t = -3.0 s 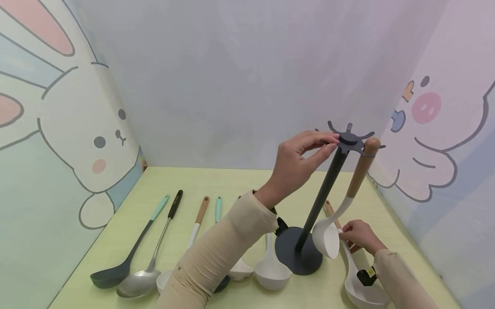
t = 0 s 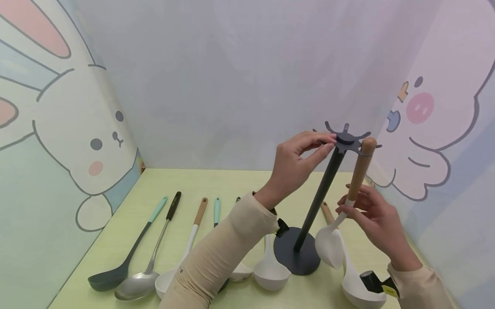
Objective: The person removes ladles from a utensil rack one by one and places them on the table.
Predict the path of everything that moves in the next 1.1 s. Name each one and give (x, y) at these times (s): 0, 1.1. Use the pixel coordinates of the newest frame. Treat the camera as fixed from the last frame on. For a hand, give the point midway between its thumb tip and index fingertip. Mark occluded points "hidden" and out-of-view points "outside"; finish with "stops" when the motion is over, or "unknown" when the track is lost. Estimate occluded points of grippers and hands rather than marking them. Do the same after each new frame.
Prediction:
right hand: (348, 201) (357, 196)

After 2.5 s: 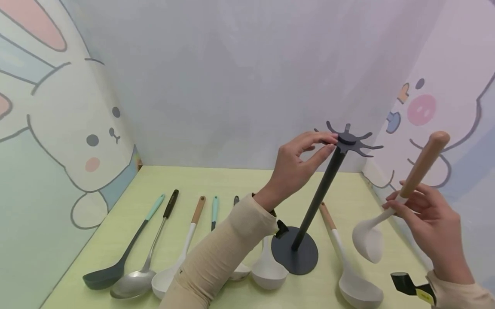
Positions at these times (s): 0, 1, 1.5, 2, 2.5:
white ladle with wooden handle: (399, 200) (416, 208) (413, 218) (404, 230) (396, 238)
left hand: (338, 145) (330, 150) (325, 153) stops
right hand: (401, 194) (418, 197) (416, 205) (404, 216) (395, 225)

